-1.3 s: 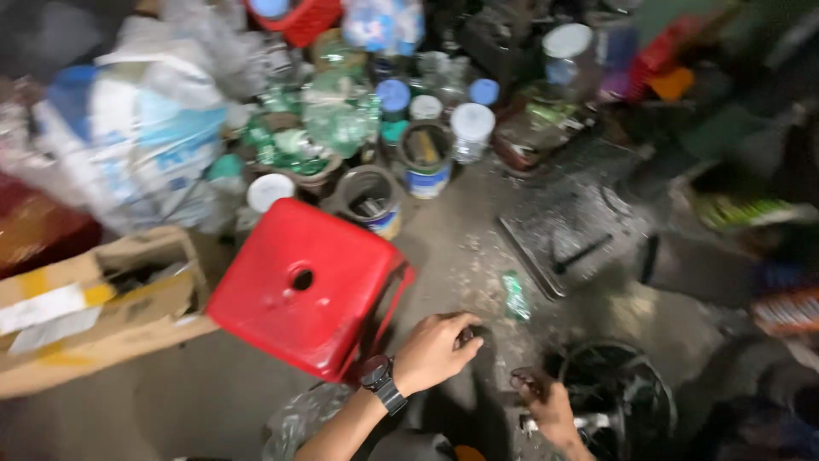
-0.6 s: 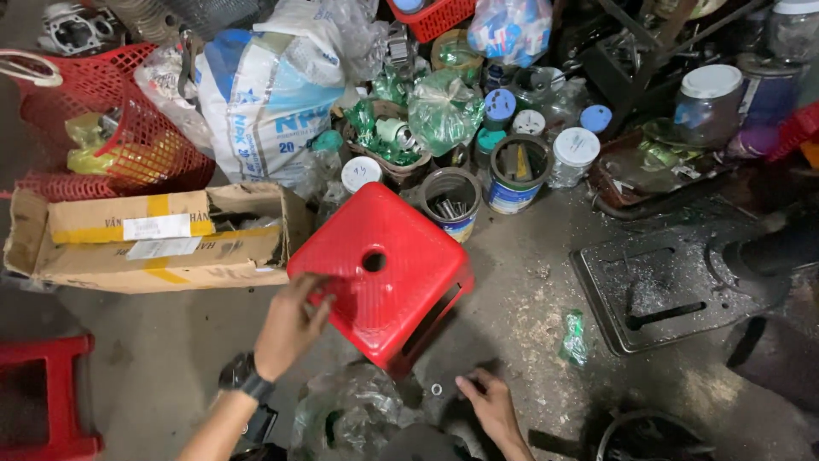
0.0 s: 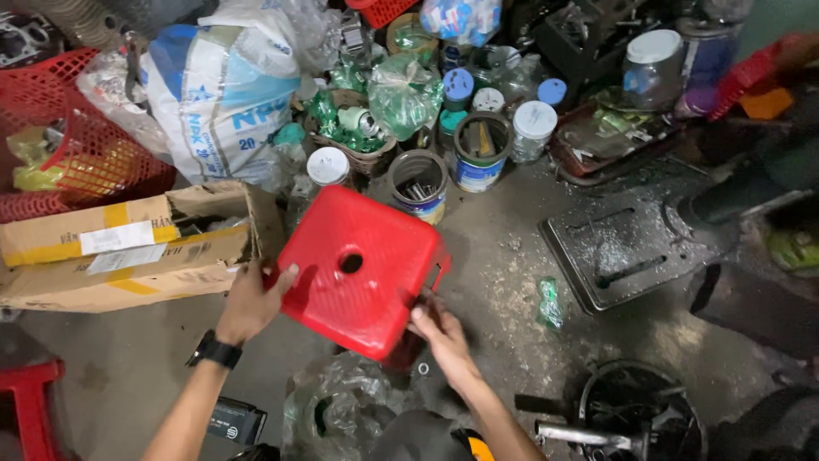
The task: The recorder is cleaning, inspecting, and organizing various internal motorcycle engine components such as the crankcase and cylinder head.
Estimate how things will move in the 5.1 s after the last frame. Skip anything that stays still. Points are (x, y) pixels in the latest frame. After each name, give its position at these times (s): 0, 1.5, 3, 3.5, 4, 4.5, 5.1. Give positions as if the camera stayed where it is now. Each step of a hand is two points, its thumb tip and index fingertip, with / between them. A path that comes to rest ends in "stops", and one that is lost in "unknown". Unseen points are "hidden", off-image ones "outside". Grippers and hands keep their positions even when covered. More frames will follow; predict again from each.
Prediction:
red plastic stool: (361, 271) (485, 255) (481, 262) stops
open tin can of metal pins: (417, 186) (404, 184) (96, 439) outside outside outside (189, 413)
short dark metal rod: hidden (398, 241) (178, 367) (80, 409) (122, 412) hidden hidden
left hand: (294, 270)/(278, 269) (394, 195)/(387, 206) (190, 443)/(118, 377) outside/(37, 458) outside (148, 455)/(47, 436) (264, 432)/(193, 387)
right hand: (418, 307)/(419, 288) (406, 243)/(405, 234) (171, 387)/(157, 352) (60, 438)/(81, 406) (118, 430)/(126, 396) outside/(78, 460) (311, 354)/(313, 351)

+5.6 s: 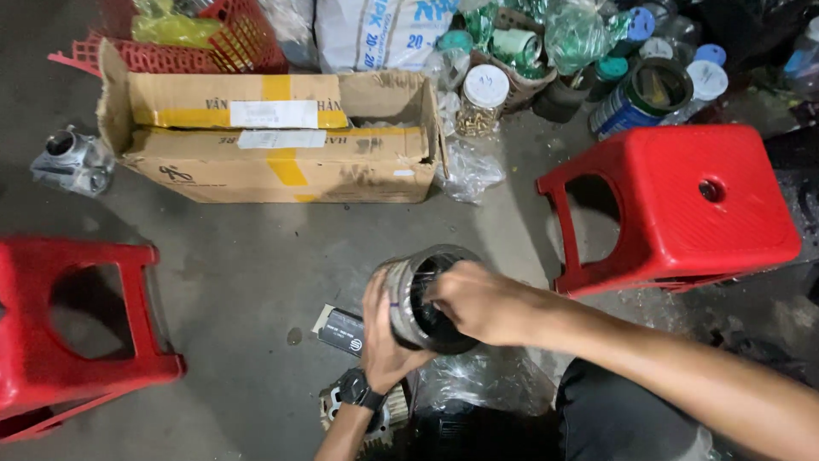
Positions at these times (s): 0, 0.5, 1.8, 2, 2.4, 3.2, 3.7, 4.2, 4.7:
open tin can of metal pins: (429, 300) (408, 287) (395, 288) (392, 295) (395, 301) (464, 226) (519, 130) (513, 127) (513, 147)
shiny steel pin: hidden hidden hidden (411, 275) (422, 294) hidden hidden hidden hidden
left hand: (445, 347)/(389, 279) (411, 325)/(356, 269) (381, 318)/(360, 282) (376, 322)/(359, 288) (383, 329)/(377, 306) (472, 240)/(472, 231) (456, 276)/(446, 281) (430, 281)/(405, 257) (394, 248)/(386, 220)
right hand: (450, 314)/(448, 321) (442, 264)/(444, 256) (415, 300)/(407, 283) (419, 284)/(404, 285) (430, 297)/(403, 298) (520, 216)/(535, 203) (562, 113)/(571, 113) (559, 102)/(558, 99) (397, 252)/(399, 247)

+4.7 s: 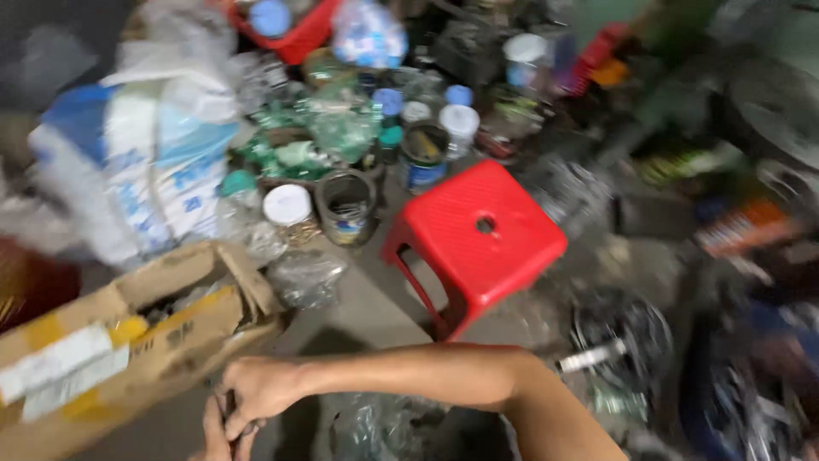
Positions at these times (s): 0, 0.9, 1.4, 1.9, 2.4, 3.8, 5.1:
left hand: (259, 404)/(236, 383) outside outside outside outside outside outside
right hand: (234, 439)/(242, 424) outside outside outside outside outside outside

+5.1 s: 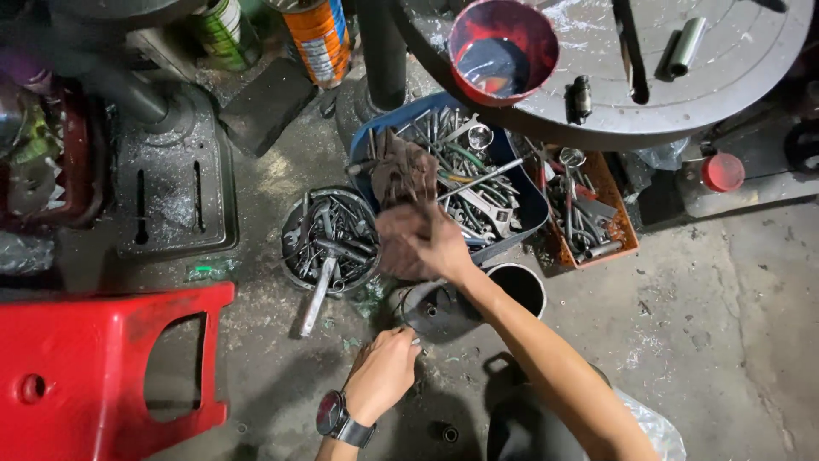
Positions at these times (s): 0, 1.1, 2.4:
brown rag: (406, 205) (380, 198) (380, 198)
left hand: (415, 350)/(410, 346) (411, 349)/(407, 346) (399, 320)/(395, 320)
right hand: (409, 234)/(424, 199) (448, 228)/(443, 217) (465, 267)/(462, 252)

